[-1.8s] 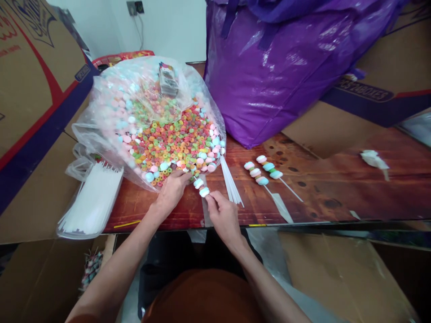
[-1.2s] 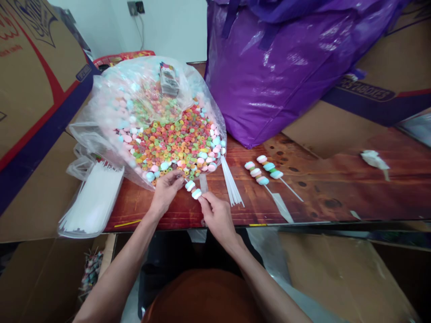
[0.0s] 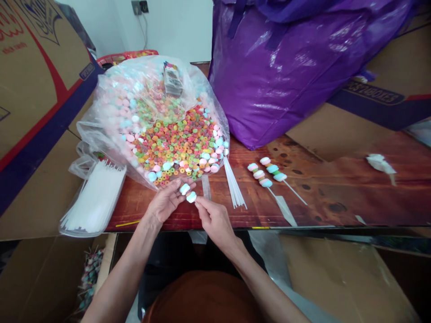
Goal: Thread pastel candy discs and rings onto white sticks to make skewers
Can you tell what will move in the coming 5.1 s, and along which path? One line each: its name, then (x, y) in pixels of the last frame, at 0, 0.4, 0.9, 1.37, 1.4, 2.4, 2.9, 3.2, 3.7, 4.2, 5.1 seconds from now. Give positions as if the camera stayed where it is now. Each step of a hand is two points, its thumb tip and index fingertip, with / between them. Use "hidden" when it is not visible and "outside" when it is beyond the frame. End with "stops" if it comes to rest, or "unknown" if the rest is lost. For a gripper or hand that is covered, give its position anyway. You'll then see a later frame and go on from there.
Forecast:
candy skewer with pastel discs: (189, 194) (195, 193) (200, 188) (199, 189) (199, 189) (198, 189) (195, 190) (191, 193) (193, 191) (194, 190) (256, 175)
pale blue candy disc: hidden hidden hidden hidden hidden (179, 181) (176, 174) (179, 175) (183, 178) (192, 184) (247, 169)
left hand: (183, 180)/(188, 181) (194, 184)/(198, 184) (170, 167)/(171, 163) (166, 165)/(168, 164) (166, 165)/(168, 164) (178, 182)/(183, 180) (180, 176)/(183, 171) (181, 176)/(180, 170) (182, 181)/(184, 175) (188, 186)/(193, 180) (175, 170)/(180, 168)
right hand: (198, 203)/(193, 208) (199, 198)/(198, 208) (205, 195)/(204, 206) (204, 196)/(203, 207) (204, 196)/(203, 207) (203, 196)/(202, 207) (202, 197)/(201, 208) (199, 199)/(197, 208) (202, 199)/(198, 206) (202, 200)/(196, 205) (246, 182)/(242, 177)

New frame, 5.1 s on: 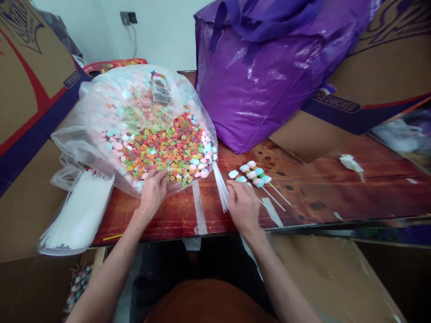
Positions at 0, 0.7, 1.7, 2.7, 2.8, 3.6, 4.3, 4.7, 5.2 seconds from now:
white stick threaded with candy: hidden hidden (190, 162) (185, 176) (180, 189) (170, 199) (187, 191) (185, 190) (182, 192)
pale pink candy disc: hidden hidden (170, 184) (170, 185) (164, 183) (162, 190) (187, 192) (186, 191) (183, 193)
left hand: (165, 177)/(170, 175) (174, 178)/(178, 176) (172, 185)/(169, 180) (173, 188)/(168, 182) (168, 185)/(165, 178) (164, 192)/(163, 187) (171, 187)/(178, 187) (169, 180)/(174, 183) (171, 180)/(172, 179)
right hand: (233, 186)/(229, 182) (221, 187)/(219, 189) (193, 170)/(194, 169) (189, 185)/(184, 192) (187, 197)/(179, 197) (176, 206)/(167, 198) (193, 199)/(187, 200) (191, 199)/(186, 201) (189, 201)/(183, 203)

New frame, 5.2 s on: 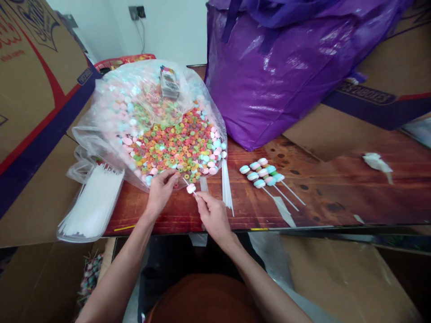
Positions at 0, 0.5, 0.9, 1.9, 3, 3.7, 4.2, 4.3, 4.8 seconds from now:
white stick threaded with candy: (191, 188) (186, 190) (187, 193) (207, 185) (217, 183) stops
pale pink candy disc: (191, 188) (186, 190) (188, 195) (208, 187) (217, 185) stops
left hand: (179, 175)/(180, 174) (182, 184)/(177, 178) (188, 189)/(180, 186) (188, 176)/(193, 172) (203, 175)/(212, 175) (199, 176)/(207, 167) (193, 170)/(199, 164) (195, 170)/(201, 166) (201, 177)/(206, 173)
right hand: (197, 196)/(191, 198) (193, 198)/(188, 200) (192, 199)/(190, 208) (211, 193)/(209, 204) (219, 190)/(214, 198) stops

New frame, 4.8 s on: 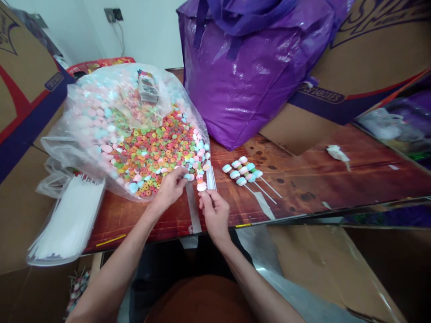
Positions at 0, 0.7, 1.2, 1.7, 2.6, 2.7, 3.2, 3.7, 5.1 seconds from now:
white stick threaded with candy: (201, 185) (202, 184) (183, 192) (181, 193) (195, 188) (194, 188) (190, 190) (185, 192) (211, 187)
pale pink candy disc: (201, 187) (202, 187) (185, 193) (182, 195) (197, 191) (196, 192) (192, 194) (188, 196) (212, 190)
blue and white candy disc: hidden hidden (174, 177) (174, 183) (193, 182) (191, 183) (187, 184) (182, 188) (209, 181)
left hand: (185, 180)/(191, 176) (188, 183)/(196, 178) (176, 181)/(176, 173) (172, 186)/(176, 179) (180, 184)/(185, 183) (179, 181)/(184, 181) (182, 178)/(180, 173) (179, 183)/(177, 179) (189, 178)/(190, 176)
right hand: (203, 192)/(199, 201) (203, 192)/(199, 200) (190, 199)/(187, 207) (186, 201)/(183, 209) (200, 196)/(198, 206) (199, 196)/(197, 206) (195, 199)/(194, 208) (192, 200)/(190, 209) (215, 195)/(212, 207)

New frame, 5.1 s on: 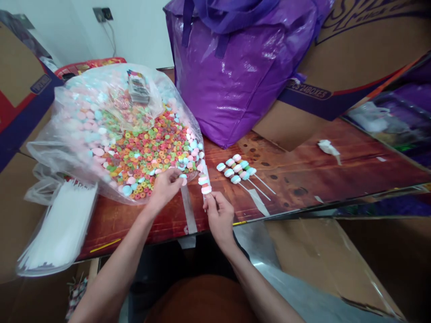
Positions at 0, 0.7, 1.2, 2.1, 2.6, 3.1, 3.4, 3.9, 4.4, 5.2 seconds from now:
white stick threaded with candy: (205, 186) (198, 188) (197, 188) (184, 193) (180, 194) (177, 195) (175, 194) (173, 193) (229, 178) (231, 177)
pale pink candy disc: (206, 189) (199, 192) (198, 192) (186, 196) (183, 198) (179, 199) (177, 199) (174, 197) (232, 184) (236, 180)
blue and white candy disc: (203, 180) (195, 183) (194, 183) (180, 188) (176, 190) (174, 192) (173, 192) (172, 192) (228, 178) (229, 176)
light blue candy disc: (183, 179) (175, 179) (174, 179) (170, 180) (168, 180) (168, 182) (171, 184) (171, 188) (222, 172) (221, 171)
left hand: (183, 178)/(184, 176) (170, 184)/(172, 175) (176, 180)/(181, 174) (172, 183)/(172, 174) (169, 183)/(167, 177) (163, 182)/(168, 179) (166, 184)/(170, 181) (170, 187)/(173, 183) (153, 185)/(155, 180) (165, 177)/(171, 175)
right hand: (208, 194)/(206, 206) (203, 197)/(200, 207) (202, 197)/(200, 207) (190, 202)/(189, 211) (187, 203)/(185, 211) (183, 204)/(183, 213) (180, 203)/(180, 212) (179, 199)/(175, 207) (236, 187)/(233, 192) (212, 187)/(209, 185)

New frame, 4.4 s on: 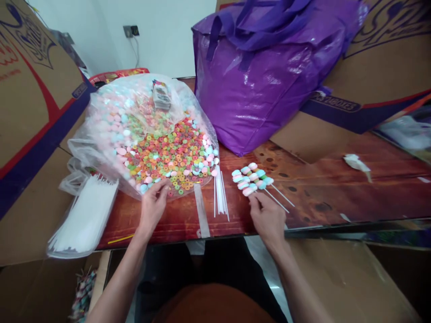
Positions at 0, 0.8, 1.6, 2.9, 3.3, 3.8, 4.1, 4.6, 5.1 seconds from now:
bare white stick: hidden hidden (207, 184) (192, 171) (190, 168) (185, 180) (172, 193) (184, 173) (164, 198)
left hand: (170, 185)/(171, 181) (180, 179)/(185, 178) (179, 176)/(184, 176) (179, 179)/(181, 179) (175, 175)/(178, 178) (83, 181)/(87, 181) (87, 170)/(95, 171) (87, 171)/(90, 167) (116, 210)/(121, 208)
right hand: (252, 195)/(248, 200) (227, 193)/(223, 190) (216, 197)/(215, 200) (200, 179)/(196, 176) (200, 179)/(196, 177) (187, 192)/(190, 194) (175, 203)/(177, 208) (196, 181)/(190, 180) (170, 208)/(174, 217)

